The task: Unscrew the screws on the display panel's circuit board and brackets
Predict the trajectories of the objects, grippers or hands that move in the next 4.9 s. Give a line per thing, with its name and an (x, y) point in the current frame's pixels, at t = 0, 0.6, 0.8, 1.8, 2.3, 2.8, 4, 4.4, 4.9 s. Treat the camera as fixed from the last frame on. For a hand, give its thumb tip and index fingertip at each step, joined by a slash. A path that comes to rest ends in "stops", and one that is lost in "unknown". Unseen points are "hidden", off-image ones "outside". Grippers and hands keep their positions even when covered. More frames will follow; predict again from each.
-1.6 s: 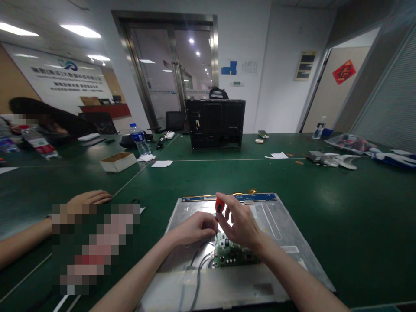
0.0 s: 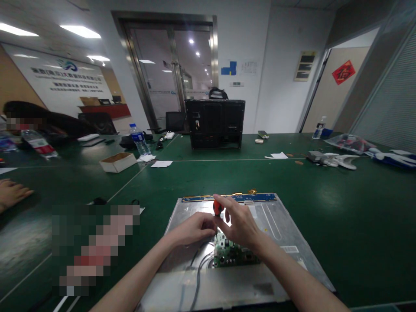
left hand: (214, 235)/(212, 235) (214, 235)/(213, 235) (214, 235)/(213, 235) (214, 235)/(213, 235) (216, 235)/(214, 234) (216, 234)/(213, 235) (213, 234)/(213, 236) (217, 229)/(214, 235) (216, 224)/(216, 227)

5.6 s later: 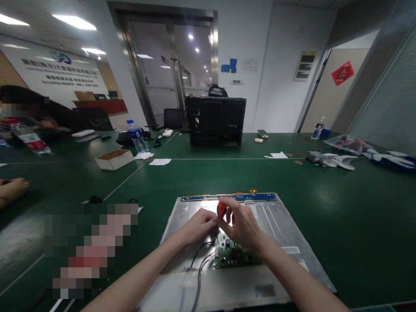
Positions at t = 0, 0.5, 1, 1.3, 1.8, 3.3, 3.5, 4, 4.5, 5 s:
right hand: (216, 218)/(217, 202) (220, 215)/(214, 199) (220, 214)/(219, 202) (222, 213)/(217, 196) (221, 214)/(217, 198) (221, 213)/(221, 199) (222, 211)/(218, 198) (220, 214)/(221, 199) (225, 209)/(218, 196) (222, 212)/(222, 200)

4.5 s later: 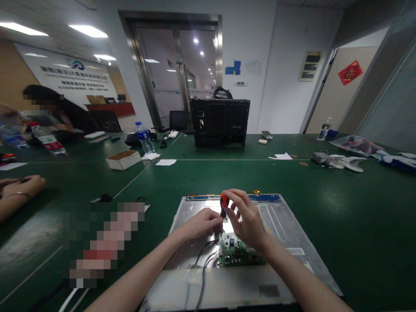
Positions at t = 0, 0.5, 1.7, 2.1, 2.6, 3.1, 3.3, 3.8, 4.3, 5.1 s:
left hand: (222, 224)/(220, 235) (222, 223)/(219, 235) (223, 223)/(217, 234) (224, 223)/(218, 235) (222, 224)/(219, 234) (223, 223)/(217, 234) (222, 223)/(217, 233) (222, 224)/(219, 235) (220, 231)/(217, 234) (218, 236)/(219, 233)

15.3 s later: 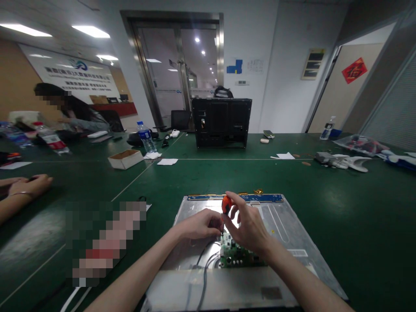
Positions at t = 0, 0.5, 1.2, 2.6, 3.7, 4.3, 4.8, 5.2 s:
orange and black screwdriver: (226, 209) (227, 209) (226, 209) (226, 208) (231, 205) (235, 201) stops
left hand: (221, 236)/(217, 235) (220, 236)/(220, 235) (221, 236)/(220, 236) (222, 238)/(222, 237) (220, 233)/(223, 232) (219, 217)/(221, 217) (216, 218)/(215, 221) (216, 220)/(217, 224)
right hand: (226, 215)/(225, 193) (225, 214)/(225, 194) (226, 212)/(222, 194) (226, 214)/(225, 192) (230, 211)/(232, 189) (232, 204)/(234, 185) (231, 206)/(233, 187) (234, 208)/(235, 187)

